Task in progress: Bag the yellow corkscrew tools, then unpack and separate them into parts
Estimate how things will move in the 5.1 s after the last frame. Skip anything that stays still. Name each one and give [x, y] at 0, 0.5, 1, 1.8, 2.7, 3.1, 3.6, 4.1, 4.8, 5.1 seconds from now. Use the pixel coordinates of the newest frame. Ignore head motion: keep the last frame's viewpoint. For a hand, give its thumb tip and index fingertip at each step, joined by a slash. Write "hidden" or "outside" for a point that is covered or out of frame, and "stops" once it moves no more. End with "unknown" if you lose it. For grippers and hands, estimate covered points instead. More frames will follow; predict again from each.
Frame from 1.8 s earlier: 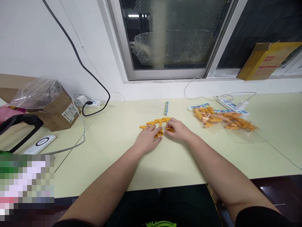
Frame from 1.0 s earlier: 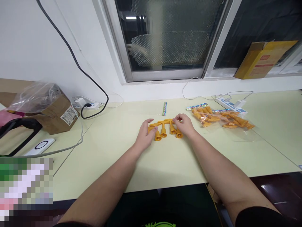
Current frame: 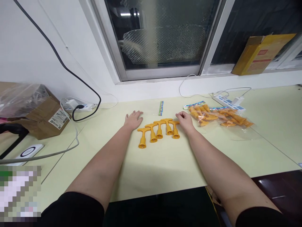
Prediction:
clear plastic bag with blue header: [149, 109] [139, 110] [145, 101] [139, 108] [142, 118] [144, 118] [147, 118] [155, 117] [157, 122] [157, 121]
left hand: [141, 119]/[143, 114] [131, 118]/[133, 118] [130, 114]/[131, 114] [133, 115]/[134, 119] [149, 123]/[140, 117] [149, 124]/[141, 116] [139, 119]/[135, 111] [137, 116]/[133, 114] [141, 119]/[139, 117] [141, 119]/[138, 116]
right hand: [176, 114]/[178, 117] [176, 115]/[178, 118] [170, 119]/[169, 114] [162, 126]/[162, 120] [163, 127]/[160, 114] [163, 126]/[158, 120] [165, 123]/[166, 124] [170, 122]/[170, 126] [175, 114]/[161, 111] [168, 117]/[157, 118]

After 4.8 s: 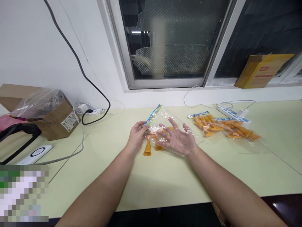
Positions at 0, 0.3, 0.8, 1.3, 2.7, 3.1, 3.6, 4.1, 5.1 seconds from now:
clear plastic bag with blue header: [168, 129] [167, 128] [170, 135] [163, 131] [149, 124] [148, 125] [149, 125] [149, 126] [146, 126]
yellow corkscrew tool: [173, 136] [173, 136] [173, 136] [173, 136] [173, 136] [174, 134] [178, 132] [178, 130] [174, 133]
yellow corkscrew tool: hidden hidden hidden hidden [179, 141] [180, 142] [177, 137] [176, 135] [174, 137]
left hand: [149, 126]/[146, 123] [149, 125]/[146, 123] [154, 127]/[156, 126] [143, 122]/[150, 122] [128, 125]/[134, 122] [128, 125]/[134, 122] [129, 125]/[135, 122] [129, 125]/[135, 122] [124, 127]/[130, 123]
right hand: [182, 123]/[168, 119] [175, 125]/[164, 126] [180, 123]/[164, 122] [179, 123]/[165, 122] [183, 135]/[173, 129] [182, 137]/[171, 132] [185, 139]/[181, 131] [180, 137]/[181, 129] [183, 136]/[180, 132]

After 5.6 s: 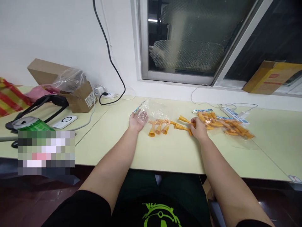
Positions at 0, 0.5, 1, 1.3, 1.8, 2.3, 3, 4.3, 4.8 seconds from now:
yellow corkscrew tool: [167, 127] [167, 127] [167, 127] [167, 127] [167, 127] hidden hidden [172, 124] [163, 128]
yellow corkscrew tool: [185, 120] [180, 124] [185, 127] [187, 134] [188, 128] [177, 121] [166, 119] [146, 111] [145, 111]
yellow corkscrew tool: [183, 127] [181, 129] [183, 130] [184, 136] [187, 131] [173, 125] [163, 123] [144, 115] [143, 114]
left hand: [133, 113]/[139, 110] [134, 112]/[140, 110] [134, 112]/[140, 110] [134, 112]/[140, 110] [135, 111]/[141, 109] [137, 111]/[144, 108] [144, 110]/[152, 108] [139, 110]/[145, 107] [136, 109]/[144, 106]
right hand: [191, 125]/[190, 122] [186, 128]/[186, 127] [186, 139]/[185, 134] [190, 147]/[185, 144] [203, 135]/[197, 134] [182, 135]/[177, 134] [172, 131]/[168, 129] [177, 125]/[170, 122] [167, 125]/[161, 124]

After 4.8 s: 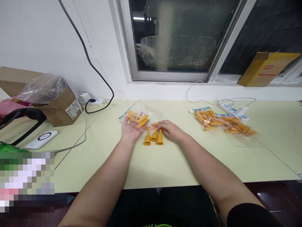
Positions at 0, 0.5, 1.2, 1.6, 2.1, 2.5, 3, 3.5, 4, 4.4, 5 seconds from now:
clear plastic bag with blue header: [141, 117] [140, 117] [139, 116] [139, 117] [140, 117] [138, 119] [139, 117] [143, 116] [147, 118] stops
yellow corkscrew tool: [155, 134] [160, 127] [171, 119] [171, 118] [172, 121] [175, 121] [172, 123] [163, 119] [161, 118] [159, 117] [155, 116]
yellow corkscrew tool: [160, 134] [163, 131] [169, 122] [169, 121] [169, 123] [175, 123] [172, 127] [162, 123] [159, 122] [159, 126] [154, 121]
yellow corkscrew tool: [137, 117] [136, 117] [136, 116] [137, 117] [137, 117] [137, 119] [136, 117] [141, 115] [145, 117] [147, 118] hidden
yellow corkscrew tool: [136, 120] [135, 120] [134, 121] [135, 121] [135, 121] [135, 122] [135, 121] [143, 121] [146, 123] [148, 124] hidden
left hand: [127, 116]/[136, 112] [128, 115]/[136, 112] [127, 115]/[136, 112] [127, 116]/[136, 112] [127, 115]/[136, 112] [127, 117]/[136, 114] [126, 116]/[135, 113] [135, 115]/[143, 113] [141, 116]/[149, 116] stops
right hand: [164, 130]/[157, 130] [170, 129]/[166, 127] [172, 125]/[173, 125] [172, 123]/[174, 123] [176, 132]/[171, 130] [177, 129]/[177, 126] [178, 122]/[174, 122] [173, 118]/[164, 119] [173, 118]/[164, 122] [168, 127]/[166, 123] [163, 126]/[162, 124]

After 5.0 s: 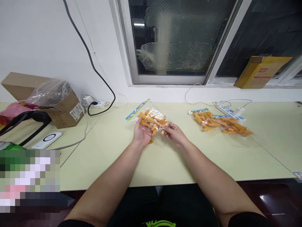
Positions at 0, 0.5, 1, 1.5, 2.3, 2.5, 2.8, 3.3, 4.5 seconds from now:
clear plastic bag with blue header: [149, 119] [150, 120] [152, 120] [152, 120] [140, 116] [139, 117] [140, 120] [142, 121] [147, 121]
yellow corkscrew tool: [151, 141] hidden hidden hidden [148, 136] [150, 135] [164, 133] [170, 126] [161, 120]
left hand: [142, 117]/[149, 116] [150, 120]/[154, 117] [153, 121]/[156, 119] [154, 122]/[157, 121] [130, 115]/[137, 112] [129, 116]/[137, 112] [129, 116]/[138, 113] [131, 117]/[141, 114] [139, 117]/[149, 115]
right hand: [162, 126]/[161, 125] [163, 125]/[163, 118] [162, 126]/[162, 118] [164, 124]/[163, 121] [152, 146]/[148, 137] [151, 143]/[153, 141] [169, 135]/[171, 136] [172, 124]/[173, 117] [167, 122]/[173, 124]

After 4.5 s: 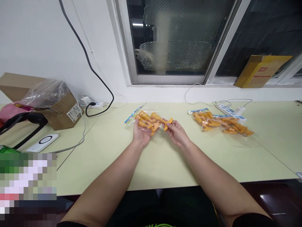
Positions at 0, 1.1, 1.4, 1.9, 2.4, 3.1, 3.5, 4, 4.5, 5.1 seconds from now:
clear plastic bag with blue header: [146, 122] [150, 126] [153, 128] [157, 129] [160, 128] [159, 128] [159, 128] [160, 127] stops
yellow corkscrew tool: [161, 120] [157, 125] [162, 126] [164, 127] [165, 130] hidden hidden hidden hidden hidden
left hand: [139, 118]/[149, 115] [151, 122]/[154, 121] [151, 122]/[154, 122] [151, 123]/[156, 122] [159, 128]/[149, 119] [163, 137]/[164, 129] [163, 135]/[164, 129] [160, 132]/[164, 128] [158, 132]/[158, 128] [155, 132]/[160, 132]
right hand: [167, 123]/[173, 124] [163, 130]/[165, 117] [168, 128]/[167, 122] [173, 126]/[171, 124] [172, 123]/[172, 122] [170, 130]/[169, 128] [169, 130]/[168, 128] [165, 131]/[166, 133] [161, 135]/[161, 137] [173, 130]/[172, 130]

